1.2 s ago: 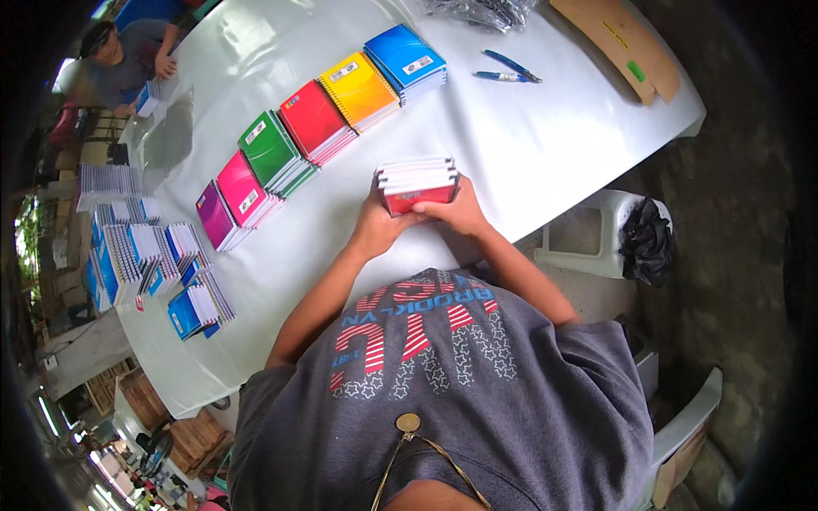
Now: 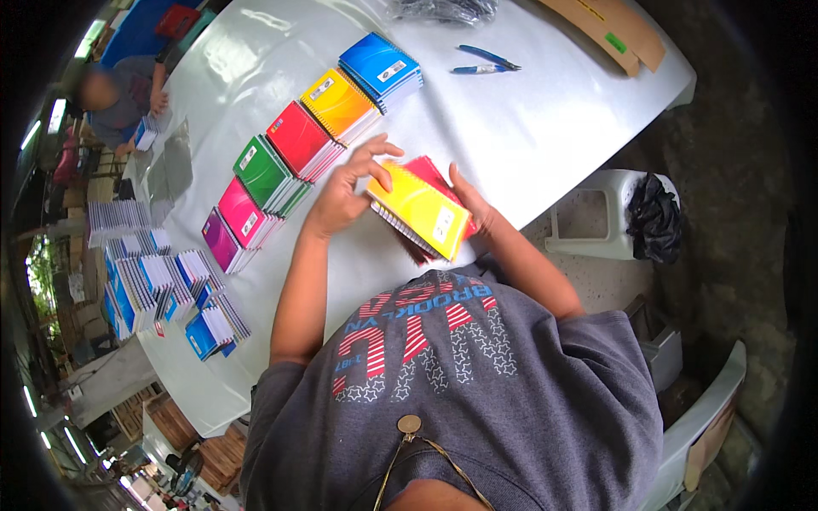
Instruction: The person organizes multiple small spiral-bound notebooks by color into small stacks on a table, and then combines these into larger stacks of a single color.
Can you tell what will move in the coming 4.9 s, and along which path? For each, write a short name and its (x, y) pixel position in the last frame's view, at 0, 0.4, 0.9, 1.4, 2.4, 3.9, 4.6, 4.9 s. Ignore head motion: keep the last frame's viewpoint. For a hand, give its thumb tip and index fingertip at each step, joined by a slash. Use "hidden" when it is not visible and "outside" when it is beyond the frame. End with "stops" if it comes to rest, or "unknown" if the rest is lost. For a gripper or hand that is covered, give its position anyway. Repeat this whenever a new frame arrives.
bundle of small spiral notebooks: (432, 192) (406, 180) (401, 203) (404, 192) (403, 200) stops
yellow spiral notebook: (419, 208) (387, 208) (403, 224) hidden hidden hidden hidden hidden
left hand: (374, 178)/(387, 172) (398, 224)/(387, 183) (409, 231)/(367, 173) (397, 220)/(374, 171) (420, 225)/(387, 183) stops
right hand: (443, 166)/(408, 190) (417, 219)/(412, 164) (414, 236)/(413, 172) (411, 237)/(430, 166) (407, 227)/(419, 176) (407, 223)/(420, 173) unknown

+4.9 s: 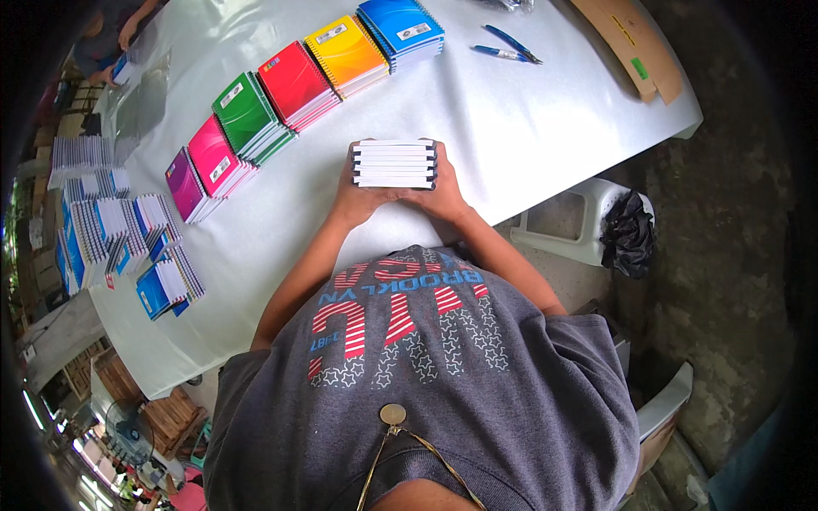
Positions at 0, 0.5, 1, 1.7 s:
left hand: (407, 191)/(378, 150) (409, 192)/(380, 151) (407, 192)/(380, 150) (406, 189)/(394, 162)

